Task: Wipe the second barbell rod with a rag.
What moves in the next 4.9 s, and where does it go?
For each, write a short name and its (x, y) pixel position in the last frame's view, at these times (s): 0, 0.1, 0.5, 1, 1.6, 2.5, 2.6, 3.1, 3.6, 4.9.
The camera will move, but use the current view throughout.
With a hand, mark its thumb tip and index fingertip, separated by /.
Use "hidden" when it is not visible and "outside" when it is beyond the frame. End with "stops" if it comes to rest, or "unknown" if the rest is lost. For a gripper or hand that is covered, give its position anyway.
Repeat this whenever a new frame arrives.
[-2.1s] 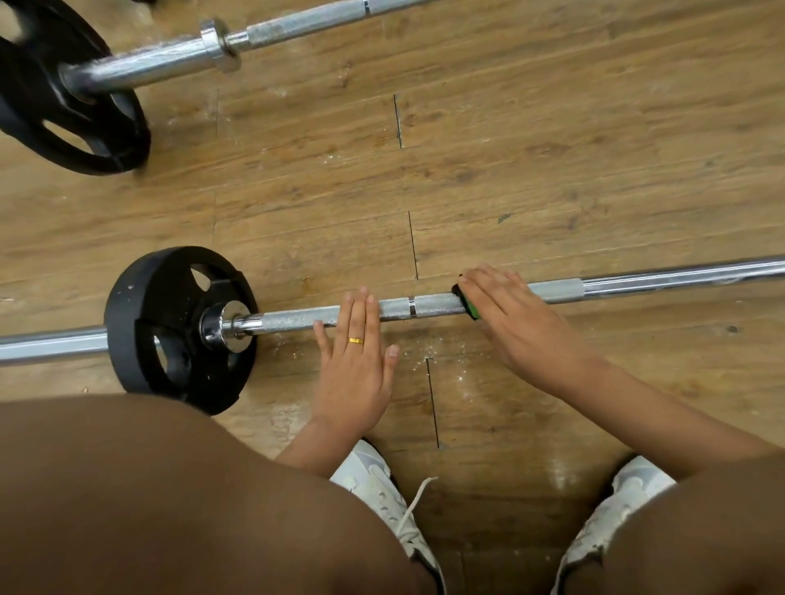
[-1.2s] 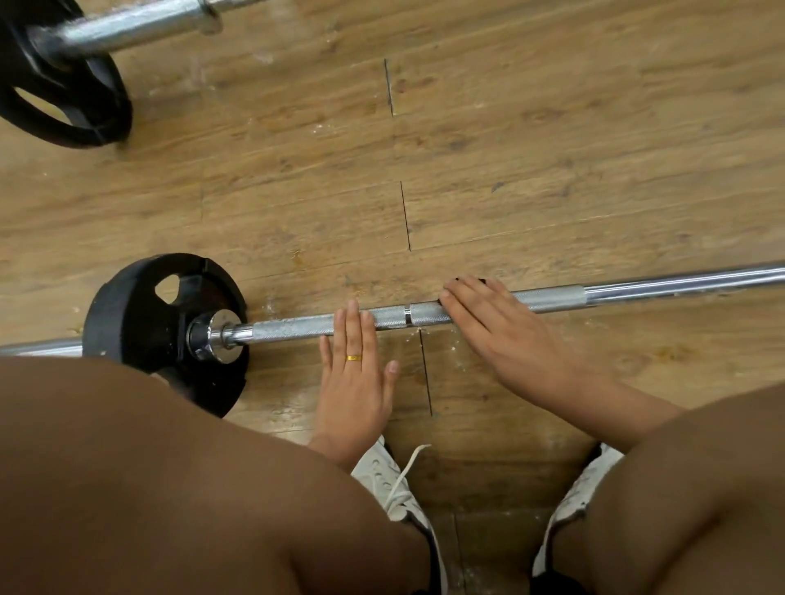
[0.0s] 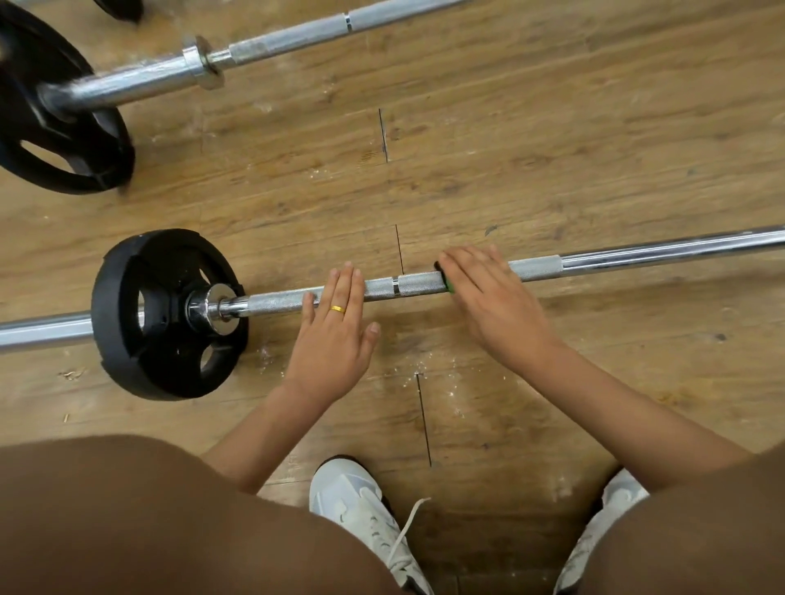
chrome barbell with black weight plates: (411, 285) (410, 279) (409, 252) (400, 224) (383, 210) (417, 210) (417, 207) (423, 221) (432, 239) (427, 260)
green and black cleaning rag: (450, 277) (457, 263) (453, 242) (429, 216) (399, 202) (449, 202) (450, 200) (468, 210) (485, 225) (456, 252)
left hand: (372, 319)/(353, 270) (373, 314)/(352, 264) (371, 293)/(353, 235) (383, 279)/(362, 207) (372, 266)/(360, 190) (405, 255)/(387, 187) (411, 256)/(387, 188) (407, 282)/(386, 206) (430, 300)/(390, 225) (432, 310)/(399, 239)
right hand: (472, 293)/(450, 253) (454, 287)/(442, 250) (464, 254)/(454, 219) (435, 225)/(422, 186) (414, 212)/(392, 172) (465, 218)/(448, 172) (477, 210)/(452, 167) (491, 229)/(471, 180) (501, 243)/(491, 198) (471, 273)/(452, 229)

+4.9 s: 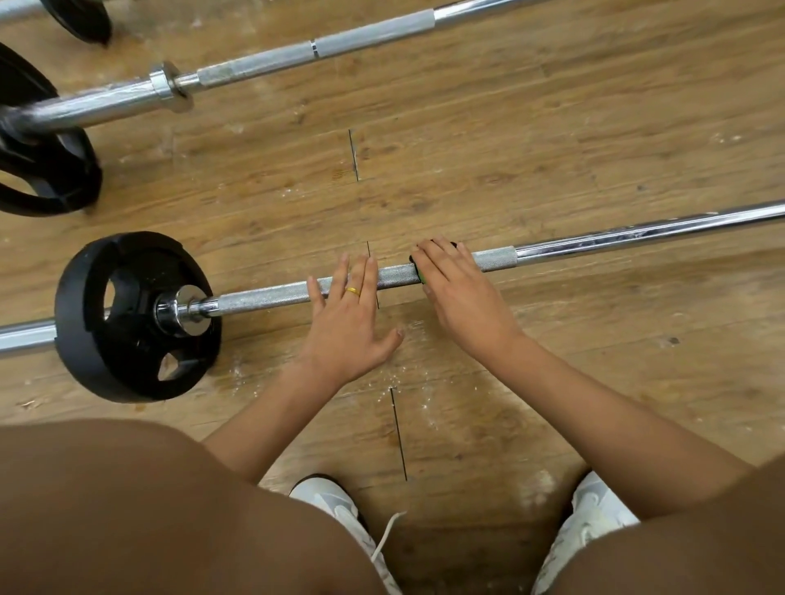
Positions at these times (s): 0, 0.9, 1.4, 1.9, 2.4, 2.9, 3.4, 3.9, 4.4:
chrome barbell with black weight plates: (395, 276) (400, 332) (410, 363) (411, 376) (410, 384) (413, 367) (421, 326) (417, 298) (413, 276)
green and black cleaning rag: (423, 267) (429, 327) (452, 354) (446, 368) (443, 368) (442, 360) (454, 317) (449, 288) (443, 270)
left hand: (401, 325)/(368, 256) (391, 403)/(378, 322) (393, 433)/(381, 357) (395, 385)/(383, 343) (389, 390)/(381, 346) (395, 391)/(391, 336) (386, 374)/(396, 316) (424, 359)/(391, 285) (417, 330)/(388, 256)
right hand: (438, 288)/(419, 246) (451, 341)/(432, 303) (477, 370)/(456, 330) (459, 382)/(451, 343) (467, 394)/(440, 356) (466, 375)/(442, 335) (470, 325)/(455, 289) (460, 301)/(447, 266) (460, 282)/(440, 250)

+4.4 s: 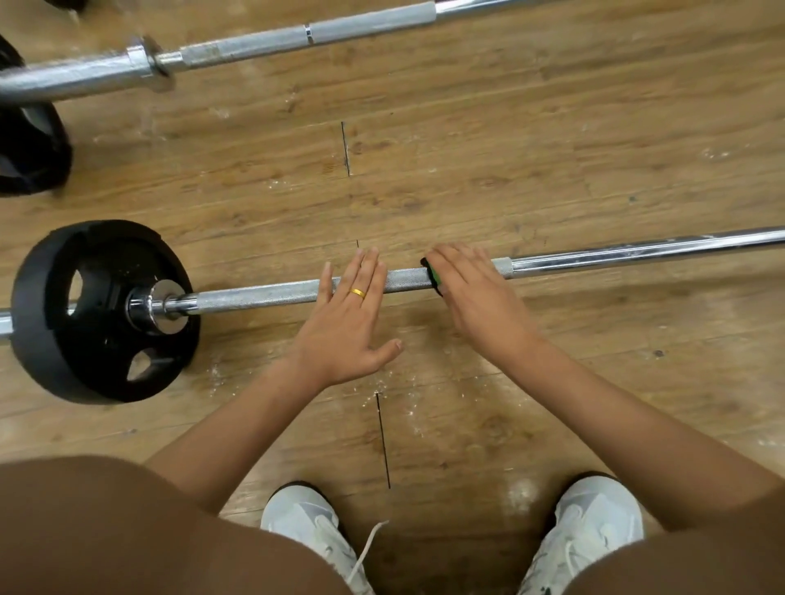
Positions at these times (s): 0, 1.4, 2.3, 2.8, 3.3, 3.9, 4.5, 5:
chrome barbell with black weight plates: (405, 280) (413, 219) (412, 206) (422, 223) (422, 251) (423, 290) (425, 335) (426, 366)
green and black cleaning rag: (435, 275) (465, 210) (453, 198) (479, 211) (473, 240) (468, 282) (472, 322) (473, 356)
left hand: (407, 337)/(380, 258) (386, 274)/(372, 201) (391, 257)/(370, 190) (393, 281)/(369, 213) (400, 317)/(374, 243) (406, 361)/(377, 287) (403, 387)/(374, 318) (403, 424)/(375, 355)
right hand: (452, 287)/(433, 254) (476, 217)/(467, 182) (467, 206)/(455, 174) (490, 223)/(482, 189) (484, 260)/(472, 225) (495, 304)/(471, 257) (492, 346)/(478, 303) (496, 383)/(478, 336)

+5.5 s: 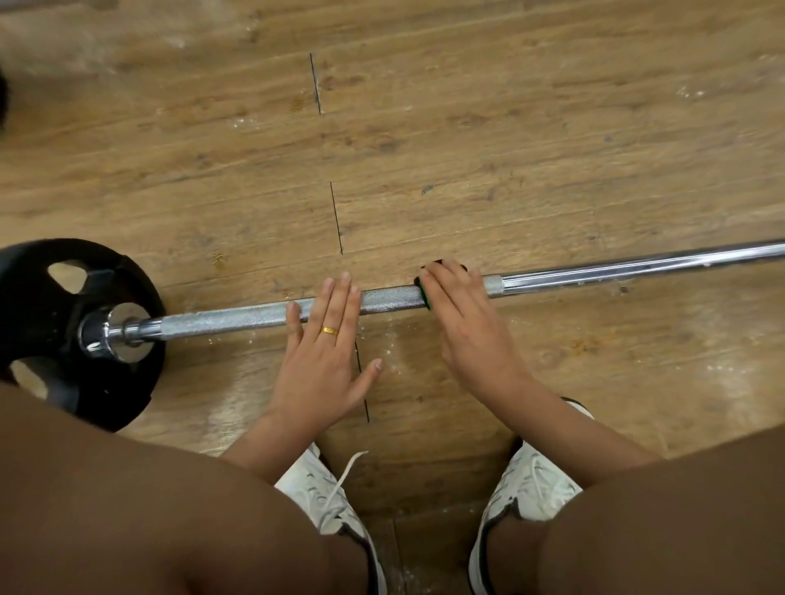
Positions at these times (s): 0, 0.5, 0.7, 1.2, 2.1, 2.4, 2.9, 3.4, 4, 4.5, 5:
chrome barbell with black weight plates: (392, 298) (391, 281) (391, 276) (386, 262) (378, 205) (385, 193) (390, 189) (397, 187) (437, 186) stops
green and black cleaning rag: (427, 290) (432, 274) (436, 264) (422, 250) (405, 200) (429, 186) (435, 184) (434, 182) (479, 178) (480, 179) (504, 179)
left hand: (378, 354)/(350, 286) (379, 332)/(347, 267) (378, 328)/(347, 261) (377, 311)/(347, 244) (369, 253)/(350, 177) (356, 243)/(348, 166) (351, 245)/(346, 165) (347, 242)/(363, 165) (428, 240)/(403, 157) (430, 241)/(403, 156) (423, 241)/(404, 157)
right hand: (454, 314)/(430, 270) (460, 295)/(437, 248) (456, 290)/(436, 245) (442, 273)/(422, 232) (420, 212)/(407, 180) (445, 199)/(434, 160) (450, 189)/(440, 156) (450, 195)/(438, 153) (496, 186)/(479, 143) (496, 188)/(483, 156) (526, 194)/(510, 158)

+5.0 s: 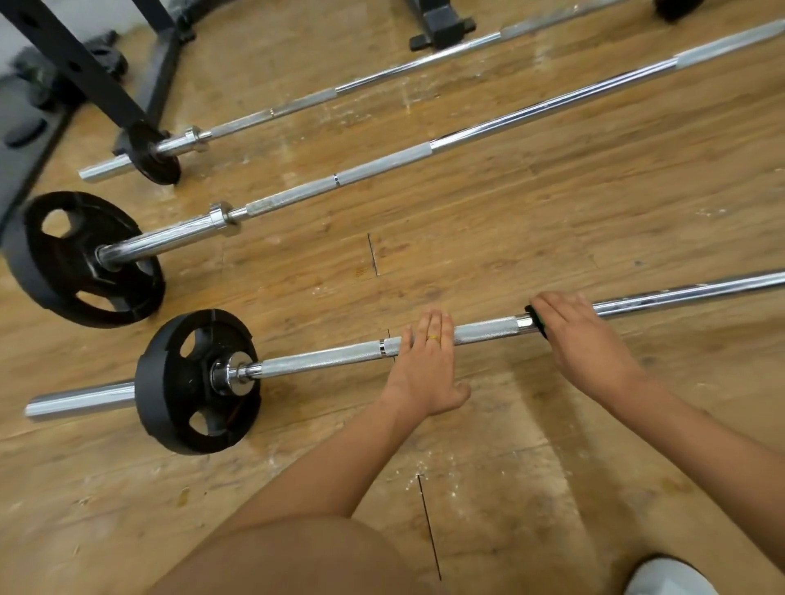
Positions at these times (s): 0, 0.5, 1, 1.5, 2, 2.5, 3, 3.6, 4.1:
chrome barbell with black weight plates: (478, 331) (487, 344) (489, 355) (493, 369) (500, 393) (504, 427) (511, 455) (520, 490) (519, 484)
green and black cleaning rag: (537, 319) (533, 336) (528, 346) (552, 354) (543, 382) (550, 419) (566, 445) (583, 485) (597, 473)
left hand: (471, 382)/(444, 313) (486, 399)/(446, 325) (486, 412)/(447, 338) (496, 426)/(452, 353) (505, 458)/(459, 380) (513, 510)/(464, 422) (518, 549)/(469, 454) (515, 591)/(474, 493) (514, 578)/(472, 484)
right hand: (560, 330)/(538, 301) (553, 354)/(531, 311) (542, 360)/(525, 326) (564, 366)/(552, 331) (551, 403)/(539, 362) (569, 449)/(551, 394) (553, 491)/(565, 424) (577, 529)/(583, 458) (577, 517)/(594, 449)

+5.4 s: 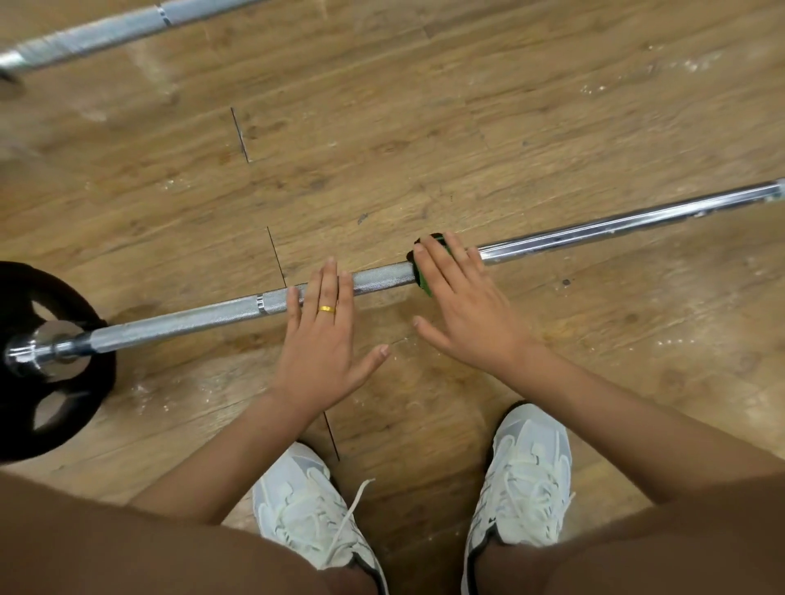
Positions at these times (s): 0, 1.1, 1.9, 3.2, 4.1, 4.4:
chrome barbell with black weight plates: (383, 277) (422, 200) (427, 221) (436, 254) (446, 294) (450, 301)
green and black cleaning rag: (424, 265) (456, 188) (472, 204) (479, 244) (486, 280) (486, 281)
left hand: (389, 342)/(344, 273) (406, 258)/(385, 192) (406, 288)/(388, 219) (424, 327)/(401, 256) (427, 362)/(417, 291) (433, 378)/(419, 303)
right hand: (416, 313)/(424, 245) (474, 208)/(459, 171) (493, 229)/(479, 180) (504, 265)/(482, 213) (477, 278)/(483, 255) (489, 280)/(490, 261)

